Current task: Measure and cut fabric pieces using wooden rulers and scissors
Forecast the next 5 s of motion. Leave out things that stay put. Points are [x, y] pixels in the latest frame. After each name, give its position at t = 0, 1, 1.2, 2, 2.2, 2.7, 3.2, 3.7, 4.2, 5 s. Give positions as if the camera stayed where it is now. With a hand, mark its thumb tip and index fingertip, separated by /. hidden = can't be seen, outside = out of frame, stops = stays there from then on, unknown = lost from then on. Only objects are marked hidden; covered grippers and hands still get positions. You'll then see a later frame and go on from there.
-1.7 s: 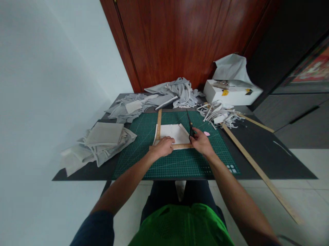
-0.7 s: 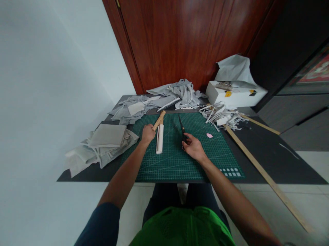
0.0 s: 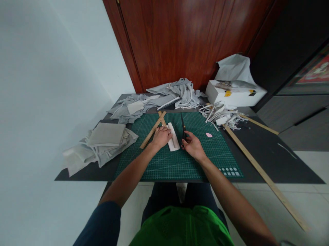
black scissors: [184, 130] [181, 125] [182, 126] [189, 124] [187, 124] [182, 117] [182, 117] [183, 117] [184, 126] [185, 139]
white fabric piece: [173, 137] [173, 131] [175, 131] [187, 130] [186, 130] [178, 122] [179, 115] [180, 115] [177, 121] [172, 122]
left hand: [171, 134]/[171, 134] [165, 137]/[168, 135] [171, 133]/[169, 136] [176, 135]/[181, 136] [179, 136]/[179, 138] [173, 134]/[175, 130] [174, 134]/[176, 136] [174, 138]/[175, 137] [177, 136]/[177, 138] [173, 134]/[174, 133]
right hand: [181, 139]/[182, 131] [180, 134]/[180, 126] [180, 135]/[180, 127] [188, 133]/[188, 126] [187, 134]/[187, 126] [185, 128]/[183, 120] [184, 128]/[183, 119] [185, 128]/[184, 119] [183, 132]/[184, 127] [185, 150]/[191, 151]

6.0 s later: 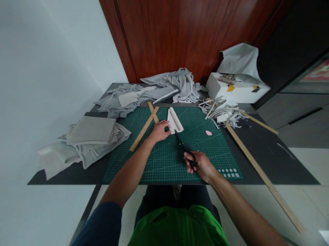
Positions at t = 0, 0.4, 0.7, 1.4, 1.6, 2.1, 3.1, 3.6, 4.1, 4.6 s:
black scissors: [184, 148] [187, 154] [185, 151] [181, 148] [181, 147] [181, 147] [179, 144] [177, 143] [176, 141] [176, 139]
right hand: [183, 152]/[187, 161] [188, 158]/[189, 168] [187, 154]/[188, 165] [183, 151]/[184, 161] [182, 151]/[184, 161] [180, 153]/[183, 161] [179, 151]/[182, 158] [177, 148]/[180, 156] [176, 146]/[179, 154] [175, 145]/[178, 152]

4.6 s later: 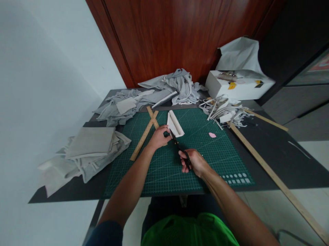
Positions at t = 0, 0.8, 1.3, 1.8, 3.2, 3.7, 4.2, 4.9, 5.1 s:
black scissors: [178, 146] [176, 144] [184, 143] [189, 117] [182, 121] [186, 138] [185, 159] [179, 153] [179, 153]
white fabric piece: [175, 125] [174, 125] [175, 124] [178, 128] [178, 131] stops
thin white fabric strip: hidden hidden [171, 134] [176, 142] [176, 142] [175, 142] stops
left hand: [170, 136]/[171, 134] [170, 136]/[171, 135] [169, 135]/[172, 127] [174, 139]/[179, 137] [172, 133]/[176, 135] [169, 133]/[171, 132] stops
right hand: [178, 151]/[181, 159] [177, 149]/[179, 156] [183, 159]/[189, 162] [179, 131]/[183, 130] [180, 131]/[181, 134] [182, 143]/[186, 149] [186, 165]/[187, 174] [178, 157]/[179, 165] [178, 159]/[180, 166]

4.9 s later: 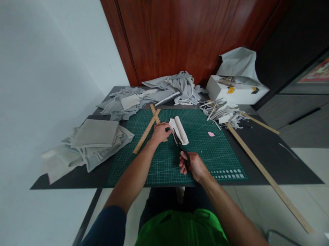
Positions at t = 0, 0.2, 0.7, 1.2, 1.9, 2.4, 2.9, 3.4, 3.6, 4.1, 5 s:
black scissors: [180, 148] [180, 147] [179, 145] [178, 143] [178, 140] [177, 138] [177, 138] [178, 138] [177, 137] [176, 135] [174, 132]
left hand: [171, 130]/[173, 130] [171, 130]/[172, 130] [171, 130]/[172, 130] [171, 129]/[172, 130] [170, 130]/[173, 130] [170, 130]/[173, 130] [169, 124]/[171, 128] [167, 121]/[170, 123] stops
right hand: [180, 151]/[180, 159] [179, 153]/[180, 159] [177, 151]/[179, 157] [177, 150]/[178, 156] [176, 147]/[177, 152] [175, 145]/[176, 150] [176, 145]/[176, 150] [177, 145]/[177, 149] [177, 143]/[177, 148] [176, 143]/[176, 146] [175, 138]/[174, 141]

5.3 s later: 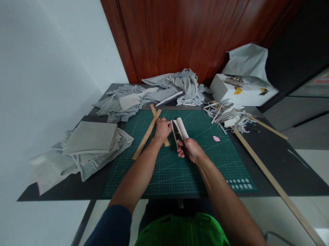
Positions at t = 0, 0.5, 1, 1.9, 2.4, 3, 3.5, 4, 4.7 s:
black scissors: [178, 135] [192, 138] [214, 138] [201, 120] [195, 118] [187, 120] [186, 121] [188, 122] [189, 119]
white fabric piece: [181, 129] [181, 129] [187, 131] [189, 130] [189, 133] [188, 131] [184, 130] [185, 130] [190, 128]
thin white fabric strip: [174, 135] [190, 154] stops
left hand: [170, 123]/[172, 126] [166, 122]/[170, 123] [188, 132]/[186, 132] [189, 137]/[189, 131] [187, 135]/[186, 131] [179, 134]/[181, 133] [172, 130]/[176, 133] [178, 145]/[175, 127] [173, 129]/[175, 128]
right hand: [177, 142]/[178, 145] [184, 153]/[190, 153] [206, 150]/[206, 151] [191, 130]/[193, 131] [189, 129]/[190, 128] [189, 134]/[189, 132] [189, 136]/[188, 133] [191, 136]/[190, 133] [185, 132]/[185, 131]

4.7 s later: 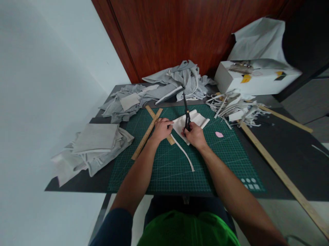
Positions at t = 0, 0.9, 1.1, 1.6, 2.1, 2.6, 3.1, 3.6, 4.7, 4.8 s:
black scissors: [187, 115] [184, 121] [184, 121] [186, 122] [190, 120] [190, 120] [194, 116] [187, 120] [191, 126] [195, 124]
white fabric piece: [189, 124] [190, 128] [188, 128] [189, 128] [186, 128] [187, 127] [189, 124] [184, 119] [180, 120] [183, 120]
left hand: [171, 126]/[174, 125] [172, 125]/[173, 125] [168, 122]/[169, 123] [167, 128]/[174, 130] [168, 126]/[168, 126] [169, 128]/[171, 128] [178, 133]/[187, 131] [182, 128]/[182, 127] [170, 127]/[172, 126] [172, 129]/[174, 126]
right hand: [184, 129]/[184, 128] [186, 135]/[187, 136] [187, 135]/[187, 135] [189, 135]/[189, 136] [193, 133]/[194, 134] [194, 133]/[194, 134] [195, 131]/[196, 131] [183, 131]/[186, 133] [187, 130]/[190, 133] [189, 129]/[191, 132]

